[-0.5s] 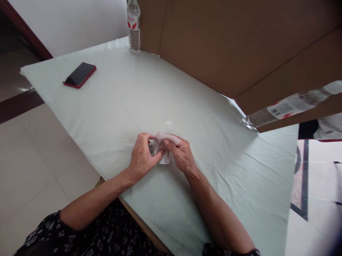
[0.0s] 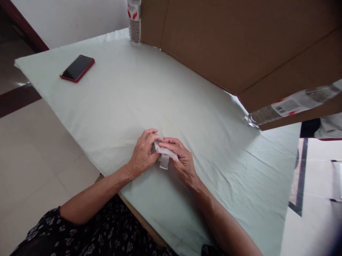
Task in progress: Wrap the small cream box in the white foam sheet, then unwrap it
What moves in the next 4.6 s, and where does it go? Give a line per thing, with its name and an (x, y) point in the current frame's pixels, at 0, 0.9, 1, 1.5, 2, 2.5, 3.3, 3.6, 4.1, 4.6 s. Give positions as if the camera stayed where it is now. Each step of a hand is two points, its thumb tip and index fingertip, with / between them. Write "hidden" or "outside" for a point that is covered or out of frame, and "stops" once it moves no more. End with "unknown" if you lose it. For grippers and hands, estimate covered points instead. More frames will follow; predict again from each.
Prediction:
white foam sheet: (165, 152) (165, 153) (164, 148) (163, 147) (162, 147) (163, 146) (164, 146) (164, 147) (164, 146) (163, 145)
left hand: (159, 148)/(161, 142) (157, 151)/(162, 143) (161, 149)/(160, 146) (161, 146)/(159, 147) (159, 146)/(157, 142) (159, 140)/(156, 145) (158, 143)/(159, 148) (160, 143)/(159, 148) (164, 138)/(160, 143) (162, 144)/(161, 148)
right hand: (165, 152)/(158, 145) (167, 155)/(160, 145) (166, 149)/(160, 148) (180, 147)/(177, 141) (164, 154)/(161, 142) (168, 153)/(165, 139) (164, 156)/(162, 144) (163, 155)/(163, 143) (165, 147)/(160, 147) (168, 143)/(164, 140)

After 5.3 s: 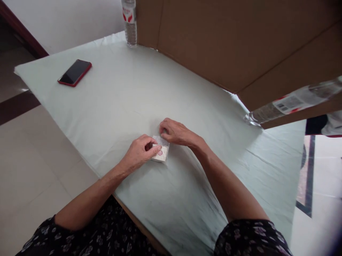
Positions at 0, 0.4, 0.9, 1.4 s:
right hand: (165, 134)/(162, 135) (161, 131)/(156, 125) (165, 129)/(158, 128) (163, 134)/(158, 128)

